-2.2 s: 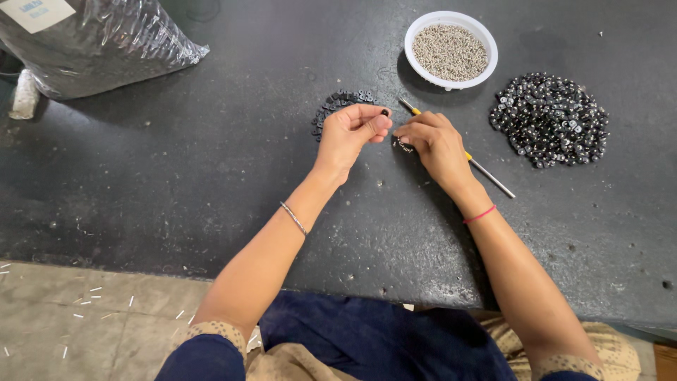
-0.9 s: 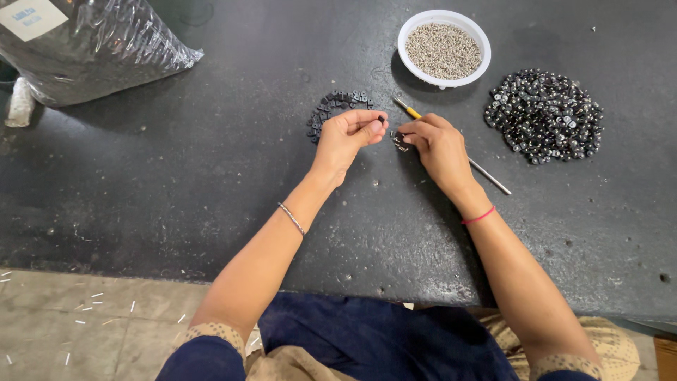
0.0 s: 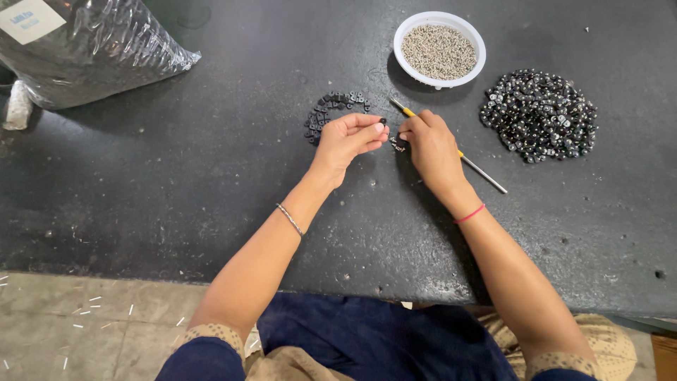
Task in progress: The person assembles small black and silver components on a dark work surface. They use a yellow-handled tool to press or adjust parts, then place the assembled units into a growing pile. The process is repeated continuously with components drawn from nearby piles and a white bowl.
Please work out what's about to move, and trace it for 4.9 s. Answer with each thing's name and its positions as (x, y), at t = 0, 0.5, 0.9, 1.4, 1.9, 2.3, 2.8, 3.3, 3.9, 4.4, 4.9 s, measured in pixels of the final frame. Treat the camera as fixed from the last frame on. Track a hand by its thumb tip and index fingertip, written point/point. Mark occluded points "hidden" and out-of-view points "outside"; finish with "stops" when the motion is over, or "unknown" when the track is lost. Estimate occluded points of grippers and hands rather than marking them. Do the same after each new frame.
yellow-handled metal tool: (449, 146) (449, 146) (449, 146) (449, 146) (449, 146) (449, 146) (451, 146) (435, 140) stops
small black component: (382, 122) (388, 121) (392, 123) (392, 126) (392, 119) (390, 117) (377, 118) (364, 109) (366, 108) (362, 119) (363, 120)
left hand: (377, 126)/(381, 122) (380, 126)/(380, 123) (385, 126)/(385, 124) (386, 129)/(387, 126) (386, 124)/(388, 118) (389, 122)/(391, 109) (372, 120)/(380, 114) (361, 110)/(368, 102) (362, 110)/(366, 106) (363, 122)/(364, 116) (364, 124)/(365, 116)
right hand: (404, 133)/(404, 128) (402, 121)/(401, 117) (397, 125)/(399, 120) (398, 128)/(399, 121) (396, 119)/(397, 114) (407, 120)/(403, 118) (427, 131)/(434, 127) (404, 133)/(407, 122) (406, 132)/(411, 122) (408, 136)/(408, 131) (409, 136)/(411, 132)

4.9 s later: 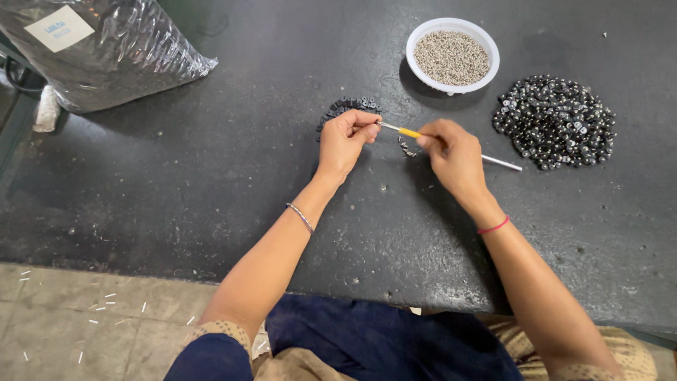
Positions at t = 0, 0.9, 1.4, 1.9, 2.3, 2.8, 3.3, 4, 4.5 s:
yellow-handled metal tool: (450, 146) (455, 141) (456, 141) (454, 139) (453, 140) (450, 144) (477, 137) stops
small black component: (378, 123) (383, 119) (382, 120) (381, 118) (381, 119) (377, 119) (397, 131) hidden hidden
left hand: (378, 127)/(380, 119) (382, 124)/(384, 116) (382, 125)/(384, 116) (380, 123)/(382, 116) (379, 122)/(382, 115) (377, 125)/(380, 116) (390, 132)/(393, 117) (315, 90)/(317, 83) (358, 124)/(350, 121)
right hand: (423, 140)/(426, 135) (427, 127)/(429, 130) (432, 127)/(430, 127) (427, 129)/(430, 127) (424, 128)/(429, 127) (417, 137)/(424, 128) (413, 132)/(412, 119) (540, 97)/(540, 90) (450, 126)/(447, 119)

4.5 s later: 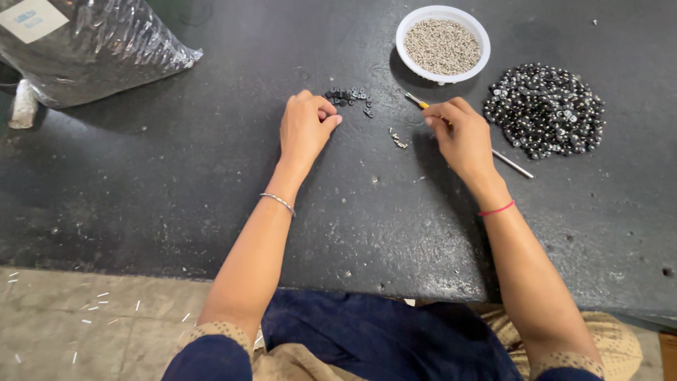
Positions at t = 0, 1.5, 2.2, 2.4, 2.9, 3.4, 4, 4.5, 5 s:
small black component: hidden (375, 122) (384, 120) (386, 119) (389, 121) (383, 108) (376, 108) (384, 107) (381, 115)
left hand: (339, 118)/(331, 115) (372, 128)/(369, 123) (381, 128)/(379, 123) (383, 127)/(381, 123) (384, 127)/(382, 123) (375, 115)/(374, 108) (376, 114)/(381, 105) (386, 115)/(387, 108) (381, 121)/(383, 116)
right hand: (430, 119)/(427, 113) (379, 127)/(386, 121) (390, 123)/(388, 116) (392, 122)/(389, 116) (396, 121)/(392, 116) (395, 117)/(391, 106) (390, 137)/(386, 129) (393, 135)/(395, 130) (397, 137)/(394, 133)

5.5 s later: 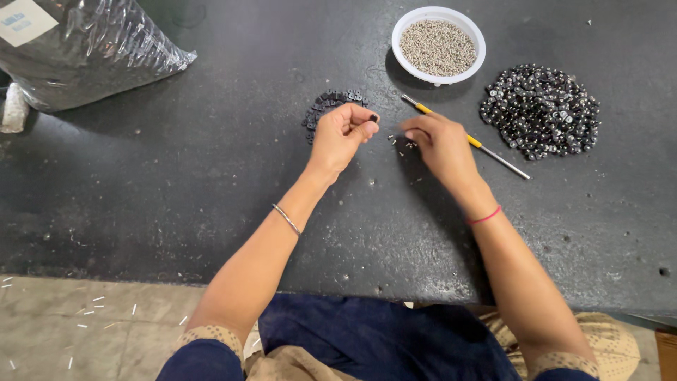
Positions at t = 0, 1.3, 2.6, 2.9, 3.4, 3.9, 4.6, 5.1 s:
yellow-handled metal tool: (465, 137) (465, 137) (465, 137) (462, 136) (447, 144) (439, 142) (442, 145) (435, 142)
small black component: (373, 117) (391, 123) (395, 129) (375, 118) (368, 115) (367, 114) (370, 122) (360, 122)
left hand: (375, 126)/(375, 121) (386, 129)/(384, 125) (390, 137)/(391, 120) (372, 118)/(376, 112) (364, 119)/(368, 108) (362, 116)/(368, 107) (368, 124)/(372, 115) (360, 127)/(363, 115)
right hand: (410, 134)/(406, 125) (399, 128)/(403, 123) (402, 125)/(396, 123) (432, 116)/(434, 109) (422, 134)/(424, 126) (411, 141)/(415, 128) (416, 138)/(418, 134) (410, 137)/(412, 133)

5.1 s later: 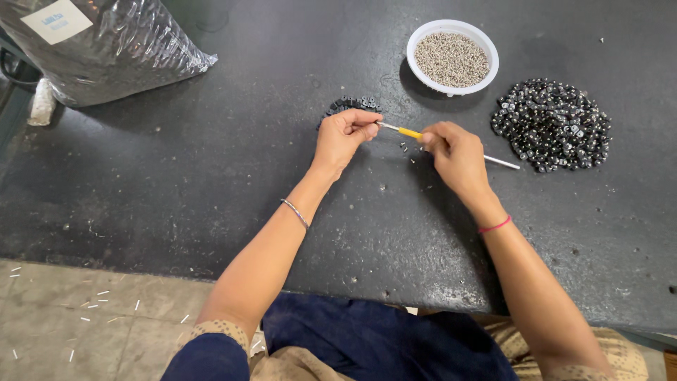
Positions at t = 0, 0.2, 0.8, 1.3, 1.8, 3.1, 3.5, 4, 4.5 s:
yellow-handled metal tool: (447, 145) (449, 143) (450, 143) (455, 141) (452, 144) (449, 148) (469, 148) stops
small black component: (377, 123) (378, 120) (380, 122) (384, 122) (382, 123) (378, 126) (388, 132) hidden hidden
left hand: (377, 127)/(380, 116) (377, 124)/(381, 115) (380, 127)/(383, 117) (382, 129)/(386, 119) (380, 128)/(384, 117) (375, 131)/(381, 121) (384, 134)/(386, 116) (378, 117)/(372, 95) (333, 111)/(334, 106)
right hand: (425, 138)/(427, 135) (424, 137)/(429, 133) (428, 137)/(431, 137) (434, 137)/(437, 134) (432, 131)/(433, 138) (429, 137)/(425, 142) (433, 125)/(434, 115) (493, 109)/(494, 103) (490, 120)/(488, 111)

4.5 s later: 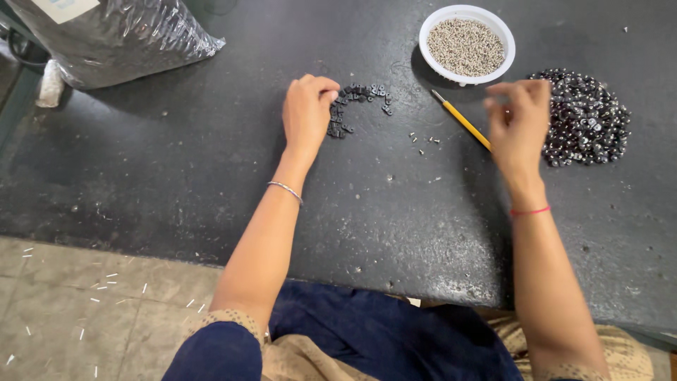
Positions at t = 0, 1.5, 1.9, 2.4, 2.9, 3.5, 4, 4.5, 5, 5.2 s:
small black component: hidden (399, 118) (397, 119) (405, 115) (391, 103) (388, 97) (381, 96) (386, 103) (409, 112) (412, 115)
left hand: (333, 93)/(334, 88) (394, 123)/(394, 118) (392, 124)/(393, 120) (401, 121)/(401, 115) (386, 104)/(382, 100) (387, 103)/(397, 100) (385, 101)/(387, 100) (388, 111)/(392, 105) (402, 117)/(403, 115) (405, 119)/(403, 117)
right hand: (495, 106)/(494, 96) (406, 124)/(409, 116) (402, 123)/(407, 119) (413, 117)/(411, 113) (426, 131)/(422, 121) (437, 115)/(434, 109) (433, 115)/(432, 110) (422, 114)/(422, 109) stops

